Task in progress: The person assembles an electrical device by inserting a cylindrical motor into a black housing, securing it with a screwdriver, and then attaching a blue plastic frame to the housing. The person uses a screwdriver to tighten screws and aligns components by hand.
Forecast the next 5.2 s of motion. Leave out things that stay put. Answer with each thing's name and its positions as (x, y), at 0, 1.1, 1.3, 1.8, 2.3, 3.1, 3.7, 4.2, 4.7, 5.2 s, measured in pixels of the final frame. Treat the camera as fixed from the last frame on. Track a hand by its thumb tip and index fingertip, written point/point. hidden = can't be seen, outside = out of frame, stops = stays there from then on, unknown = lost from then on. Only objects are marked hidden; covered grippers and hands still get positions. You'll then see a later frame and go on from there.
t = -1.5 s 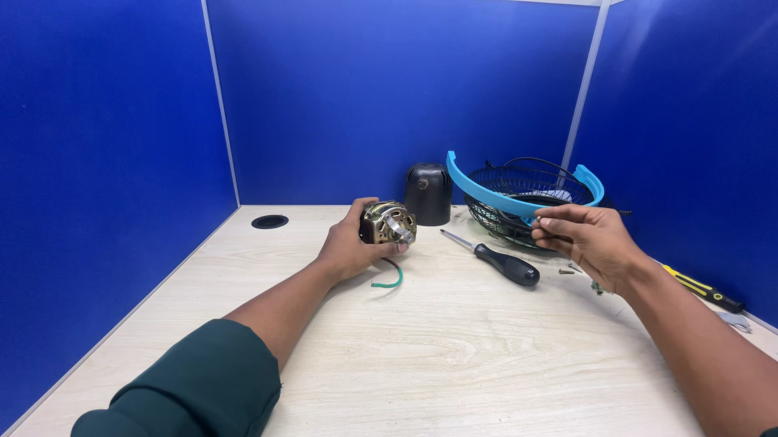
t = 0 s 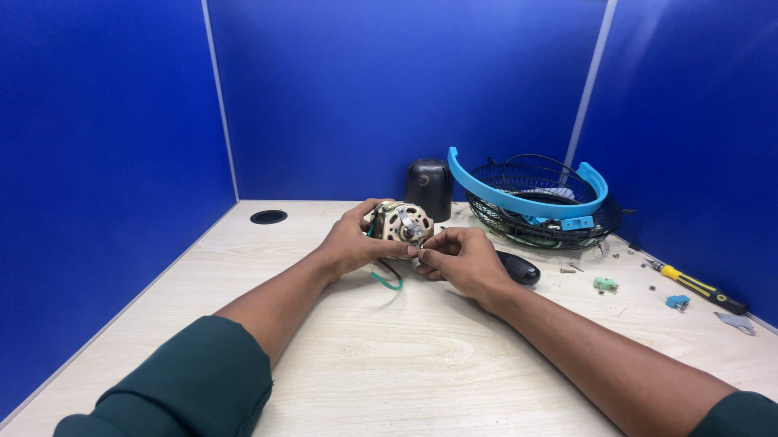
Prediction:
metal fan motor with wires: (400, 226) (405, 225) (404, 225) (403, 225) (396, 224) (359, 216) stops
black-handled screwdriver: (506, 263) (506, 263) (506, 263) (506, 263) (506, 263) (457, 250) (452, 257) (458, 251) (462, 239) (458, 236)
left hand: (412, 258)/(391, 203) (415, 256)/(394, 205) (417, 254)/(391, 208) (424, 259)/(393, 210) (415, 257)/(387, 207) (380, 243)/(345, 202) stops
right hand: (424, 255)/(424, 252) (426, 251)/(422, 253) (427, 250)/(424, 251) (424, 252)/(423, 253) (446, 246)/(442, 240) (475, 259)/(469, 249) (476, 265)/(463, 258) (465, 246)/(461, 238) (469, 235)/(470, 241) (460, 234)/(469, 240)

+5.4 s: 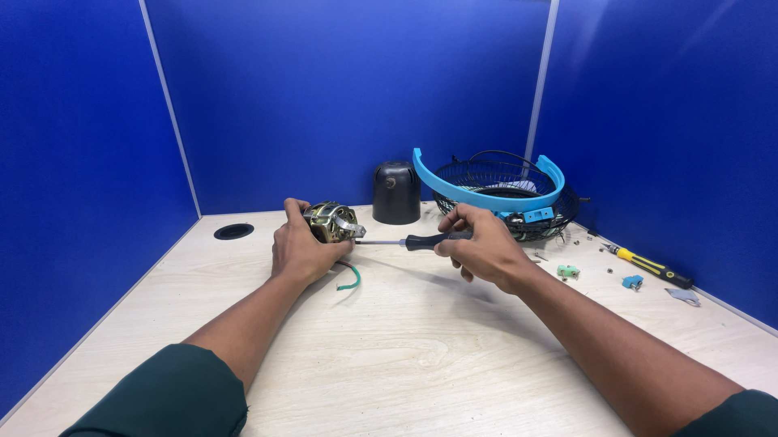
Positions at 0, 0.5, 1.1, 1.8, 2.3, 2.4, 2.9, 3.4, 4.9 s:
right hand: (439, 247)/(441, 233) (437, 233)/(442, 227) (433, 221)/(444, 234) (435, 213)/(448, 220) (440, 219)/(446, 239) (437, 232)/(442, 233) (431, 226)/(440, 222) (435, 219)/(443, 227) (440, 222)/(446, 244)

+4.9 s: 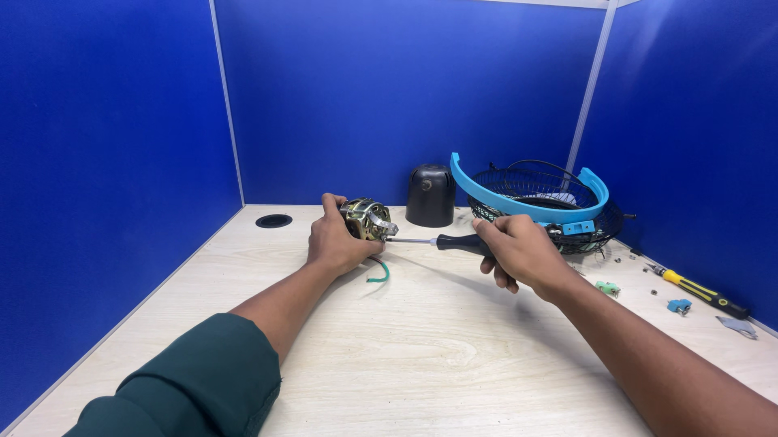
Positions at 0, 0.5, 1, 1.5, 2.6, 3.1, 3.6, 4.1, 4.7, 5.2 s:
right hand: (480, 227)/(484, 250) (477, 233)/(477, 242) (471, 244)/(479, 235) (471, 240)/(477, 232) (472, 229)/(483, 249) (473, 223)/(476, 242) (470, 227)/(475, 241) (469, 230)/(472, 250) (462, 236)/(466, 244) (462, 237)/(472, 252)

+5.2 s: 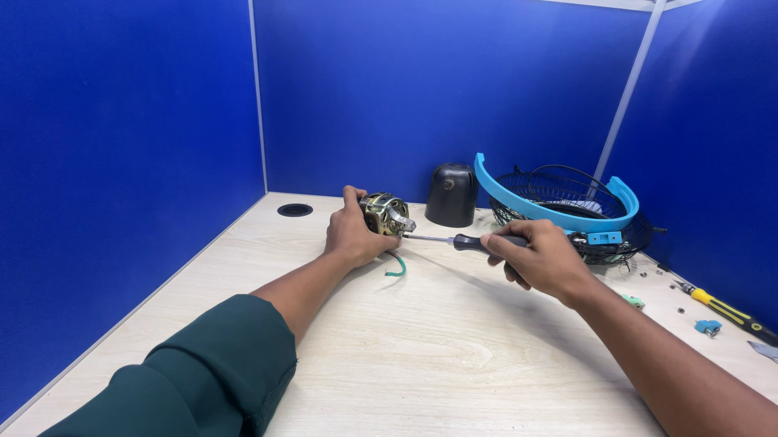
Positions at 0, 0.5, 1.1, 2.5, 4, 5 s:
right hand: (485, 240)/(494, 255) (489, 246)/(493, 235) (486, 254)/(490, 248) (486, 257)/(491, 241) (478, 259)/(481, 267) (479, 267)/(477, 267)

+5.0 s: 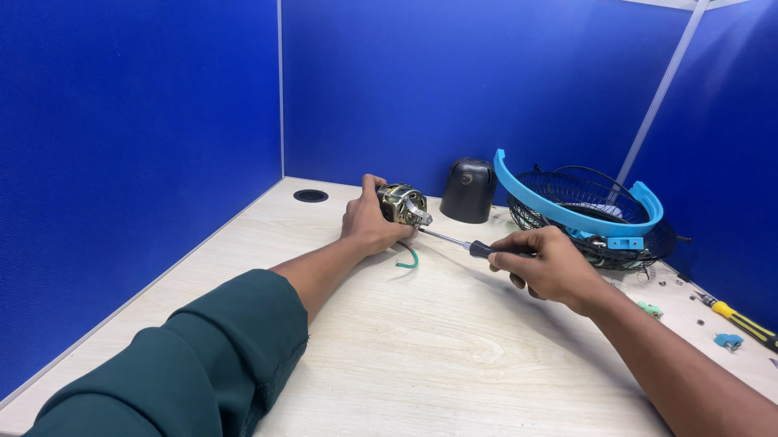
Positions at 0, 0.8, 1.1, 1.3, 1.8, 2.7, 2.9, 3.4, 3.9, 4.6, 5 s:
metal fan motor with wires: (402, 205) (403, 206) (402, 206) (403, 206) (406, 207) (409, 210) (411, 212) stops
black-handled screwdriver: (484, 251) (485, 243) (484, 250) (486, 253) (522, 250) (520, 255) (523, 256) (524, 256) (532, 257) stops
left hand: (415, 237)/(384, 186) (416, 237)/(386, 185) (415, 239)/(385, 187) (415, 237)/(385, 185) (422, 235)/(386, 183) (416, 244)/(388, 183) (414, 242)/(395, 166) (395, 254)/(421, 195) (420, 254)/(419, 192) (421, 254)/(409, 191) (388, 253)/(412, 191)
right hand: (496, 263)/(494, 263) (497, 259)/(496, 244) (497, 255)/(494, 260) (503, 259)/(497, 262) (529, 262)/(536, 254) (523, 273)/(531, 253) (512, 270)/(518, 252) (509, 274)/(514, 258) (450, 294)/(432, 260) (433, 313)/(405, 293) (454, 286)/(433, 276)

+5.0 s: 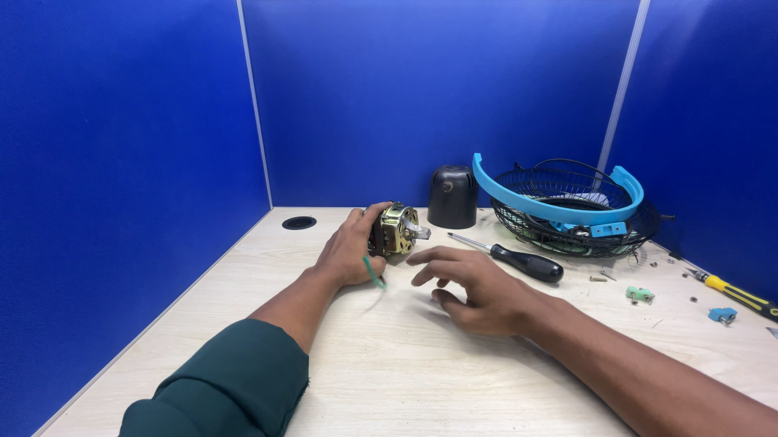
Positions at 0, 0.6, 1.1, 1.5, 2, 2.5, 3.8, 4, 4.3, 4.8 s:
metal fan motor with wires: (394, 229) (395, 232) (394, 230) (394, 230) (394, 229) (396, 228) (389, 225) (384, 221) stops
black plastic motor housing: (452, 197) (452, 197) (452, 197) (452, 197) (452, 197) (450, 195) (431, 194) (430, 191) (437, 195) (453, 220)
left hand: (373, 270)/(388, 206) (361, 254)/(381, 194) (344, 240)/(342, 220) (383, 236)/(367, 194) (409, 249)/(385, 204) (388, 248)/(387, 199) (401, 257)/(375, 197) (397, 253)/(365, 199) (395, 250)/(361, 201) (396, 254)/(367, 200)
right hand: (436, 295)/(415, 288) (528, 235)/(521, 227) (589, 229)/(583, 215) (585, 229)/(579, 217) (566, 226)/(558, 215) (461, 207)/(451, 189) (429, 182)/(439, 162) (435, 176)/(451, 169) (442, 175)/(463, 170) (470, 193)/(487, 195)

